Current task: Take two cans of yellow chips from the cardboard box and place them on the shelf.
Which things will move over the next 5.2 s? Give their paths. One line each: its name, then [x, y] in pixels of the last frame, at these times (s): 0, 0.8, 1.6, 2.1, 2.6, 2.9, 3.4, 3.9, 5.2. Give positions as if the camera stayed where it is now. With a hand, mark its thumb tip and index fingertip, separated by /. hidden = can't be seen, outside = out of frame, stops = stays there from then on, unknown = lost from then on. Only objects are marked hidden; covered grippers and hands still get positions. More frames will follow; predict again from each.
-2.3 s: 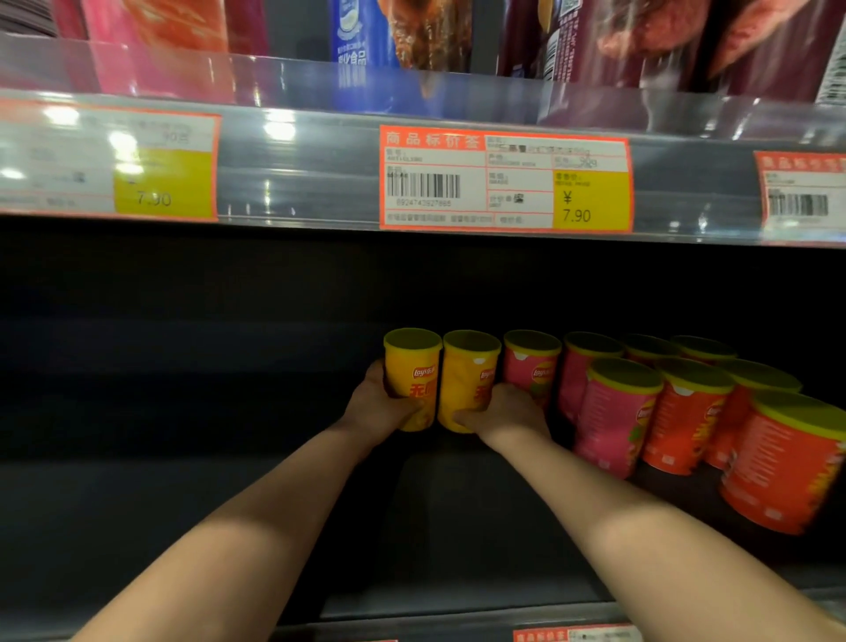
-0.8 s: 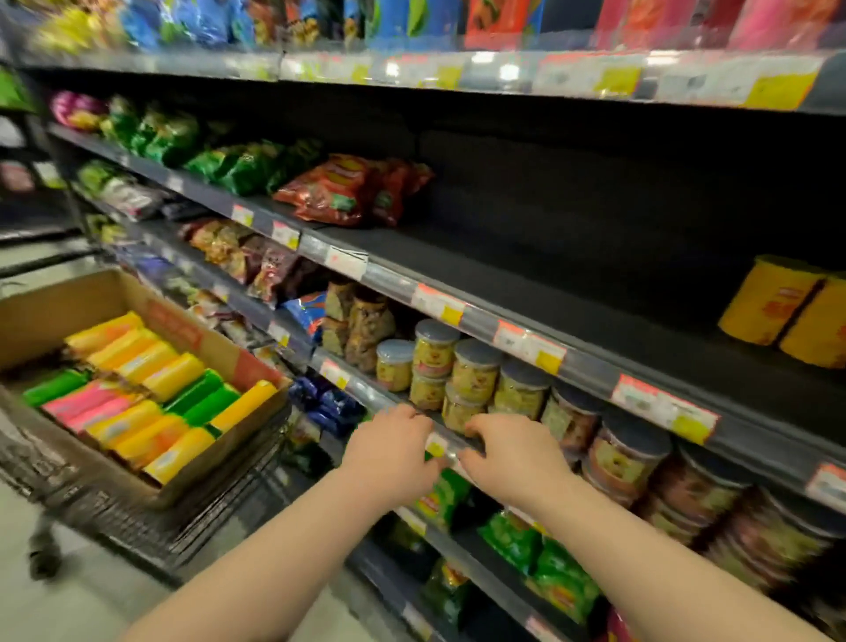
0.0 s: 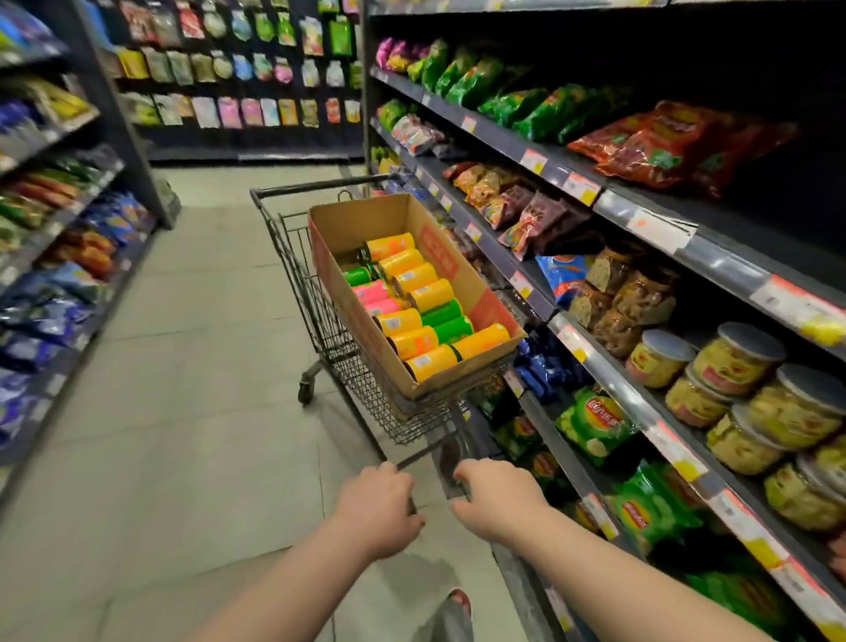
yellow Lay's chip can: [399, 322] [399, 322] [399, 322] [399, 322] [397, 319] [395, 320] [415, 309] [477, 317] outside
yellow Lay's chip can: [414, 343] [414, 343] [414, 343] [414, 343] [410, 346] [408, 344] [436, 313] [502, 321] outside
left hand: [424, 510]/[409, 482] [430, 369]/[420, 360] [427, 342]/[420, 333] [396, 321]/[399, 309] [404, 320]/[397, 322] [397, 328]/[395, 320] [424, 312]/[421, 320] [485, 320]/[487, 334] outside
right hand: [451, 490]/[452, 468] [455, 364]/[457, 360] [458, 345]/[461, 346] [415, 340]/[426, 341] [407, 339]/[423, 354] [401, 336]/[427, 354] [424, 300]/[444, 326] [492, 313]/[508, 334] outside

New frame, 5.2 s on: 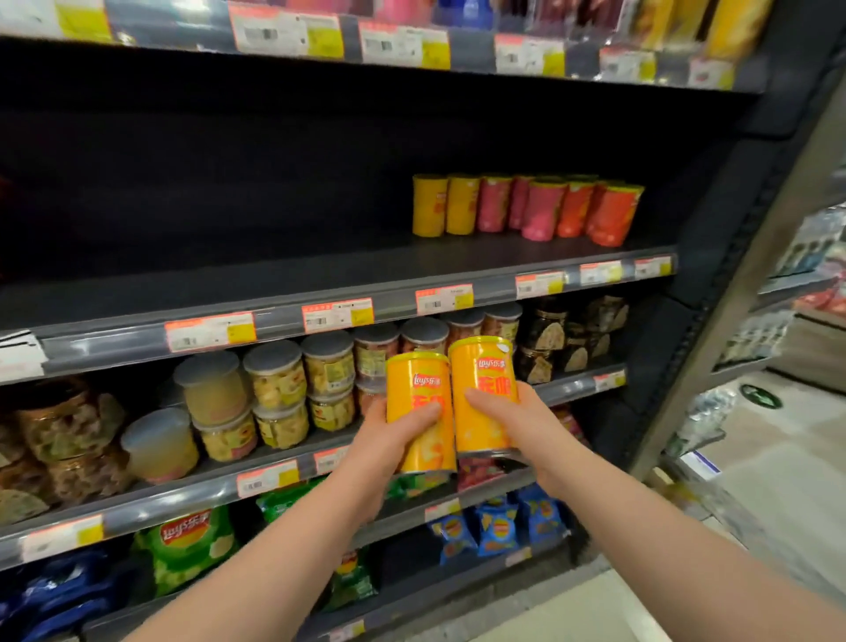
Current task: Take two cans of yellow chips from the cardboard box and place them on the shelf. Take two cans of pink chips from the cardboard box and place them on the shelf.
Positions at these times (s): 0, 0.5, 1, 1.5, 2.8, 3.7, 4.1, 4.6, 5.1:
yellow Lay's chip can: [420, 412] [444, 272] [428, 231] [433, 227] [427, 226] [428, 224] [428, 224] hidden hidden
yellow Lay's chip can: [484, 394] [494, 264] [482, 217] [483, 209] [484, 206] [499, 202] hidden hidden hidden
left hand: [442, 404]/[417, 392] [465, 255]/[446, 259] [445, 215]/[424, 208] [452, 217]/[429, 202] [451, 233]/[424, 224] [379, 315]/[352, 310] [282, 583]/[236, 593] outside outside
right hand: [457, 385]/[476, 379] [477, 258]/[487, 259] [470, 217]/[482, 213] [468, 225]/[479, 204] [474, 239]/[475, 229] [388, 303]/[373, 293] [297, 550]/[282, 535] outside outside

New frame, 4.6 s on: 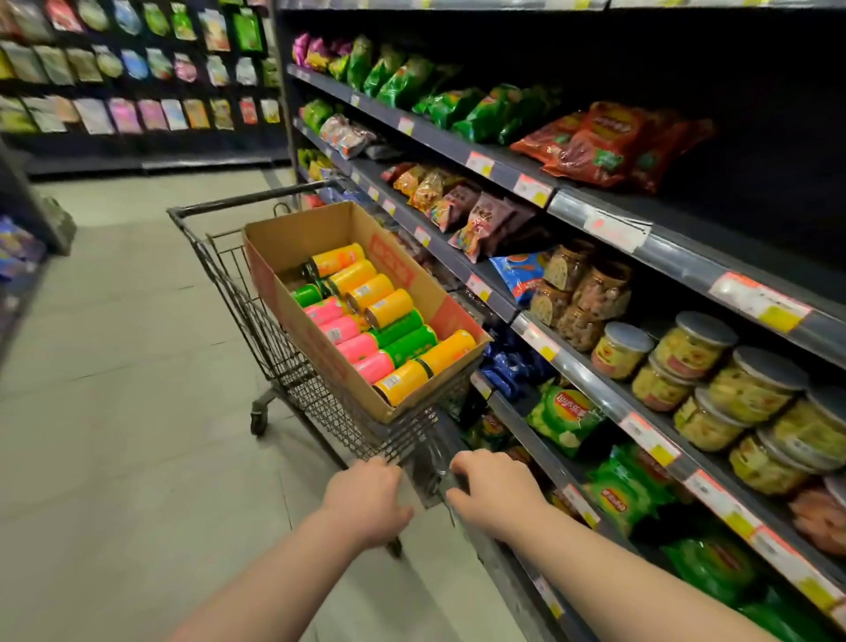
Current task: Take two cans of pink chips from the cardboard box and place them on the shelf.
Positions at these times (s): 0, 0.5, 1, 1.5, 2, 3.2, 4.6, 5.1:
pink Lay's chip can: [324, 311] [324, 311] [324, 311] [324, 311] [324, 311] [318, 317] [417, 332] [498, 422]
pink Lay's chip can: [340, 328] [340, 328] [340, 328] [340, 328] [340, 328] [334, 328] [440, 357] [529, 472]
left hand: [412, 502]/[397, 482] [349, 455]/[335, 442] [363, 355]/[354, 346] [365, 344]/[358, 340] [334, 315]/[329, 311] [324, 322]/[316, 316] [423, 335]/[429, 337] [503, 431]/[519, 433]
right hand: [446, 482]/[448, 463] [385, 435]/[385, 421] [396, 347]/[397, 342] [393, 341]/[396, 341] [360, 330]/[365, 332] [324, 323]/[346, 337] [427, 350]/[449, 362] [508, 445]/[542, 477]

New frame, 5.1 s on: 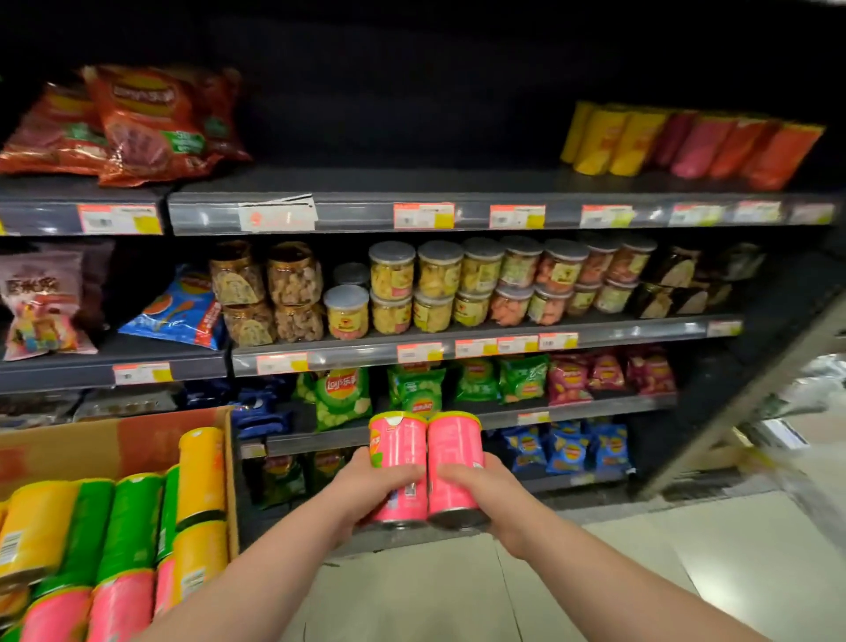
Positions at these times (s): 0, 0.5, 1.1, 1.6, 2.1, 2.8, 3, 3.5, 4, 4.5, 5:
pink Lay's chip can: [398, 469] [505, 423] [594, 293] [632, 217] [661, 148] [661, 154] [660, 156] [666, 156] stops
pink Lay's chip can: [455, 469] [557, 431] [647, 300] [683, 220] [710, 152] [686, 157] [681, 158] [668, 153] [658, 148] [661, 148] [676, 142]
left hand: [430, 472]/[405, 453] [556, 426]/[504, 407] [626, 288]/[594, 278] [657, 212]/[638, 201] [686, 141]/[662, 132] [681, 149]/[662, 134] [682, 151]/[659, 135] [692, 151]/[662, 139] [699, 147]/[666, 137] [689, 151]/[666, 138] [691, 156]/[669, 139]
right hand: [428, 473]/[452, 458] [538, 426]/[545, 420] [628, 286]/[634, 291] [668, 208]/[668, 214] [698, 152]/[716, 140] [697, 153]/[693, 98] [695, 147]/[671, 112] [680, 139]/[663, 102] [671, 134]/[661, 100] [668, 130]/[650, 107] [676, 110]/[666, 101]

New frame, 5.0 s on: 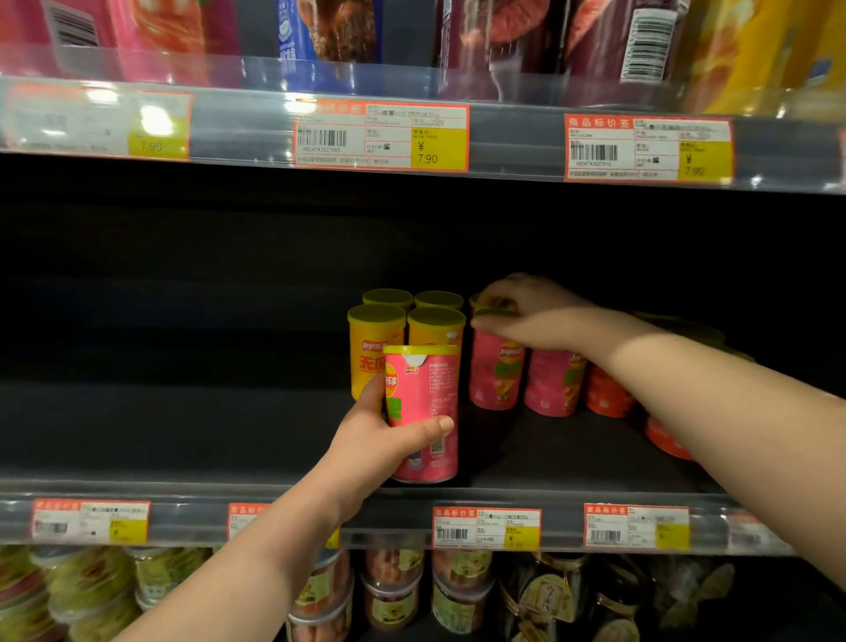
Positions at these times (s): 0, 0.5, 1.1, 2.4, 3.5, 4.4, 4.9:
pink Lay's chip can: [423, 413] [539, 404] [581, 404] [574, 386] stops
pink Lay's chip can: [497, 360] [498, 358] [498, 358] [498, 358] [494, 349] [495, 342] [495, 342]
left hand: [451, 418]/[421, 377] [524, 461]/[494, 401] [508, 465]/[489, 435] [509, 462]/[490, 432] [508, 464]/[485, 434] [434, 478]/[415, 445] outside
right hand: [468, 319]/[473, 298] [546, 398]/[517, 325] [586, 399]/[547, 326] [525, 350]/[512, 295] [498, 342]/[489, 300] [444, 418]/[439, 379] outside

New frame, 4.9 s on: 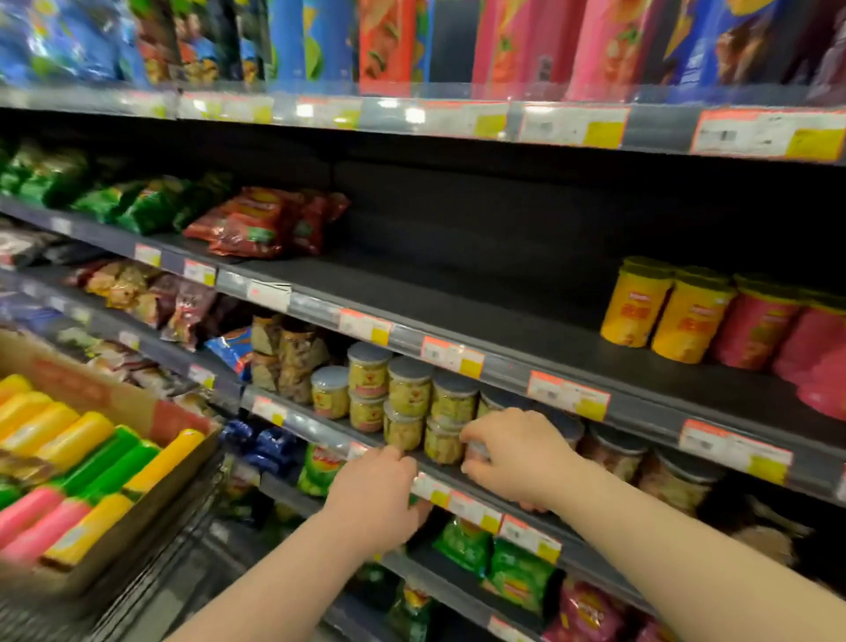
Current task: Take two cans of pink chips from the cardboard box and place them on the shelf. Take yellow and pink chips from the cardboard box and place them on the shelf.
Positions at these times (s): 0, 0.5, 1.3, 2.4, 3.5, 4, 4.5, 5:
pink Lay's chip can: [24, 514] [24, 514] [24, 514] [24, 514] [11, 521] [14, 507] [52, 476] [118, 482]
pink Lay's chip can: [45, 532] [45, 532] [45, 532] [45, 532] [45, 541] [44, 526] [73, 482] [149, 515]
left hand: [432, 496]/[413, 468] outside outside outside [22, 522]/[14, 530] [25, 503]/[20, 509] [58, 470]/[64, 477] [118, 476]/[141, 481]
right hand: [459, 456]/[461, 438] [180, 635]/[190, 597] [29, 593]/[37, 575] [23, 519]/[43, 517] [13, 543]/[65, 541] [19, 521]/[57, 519] [53, 474]/[84, 472] [122, 504]/[162, 511]

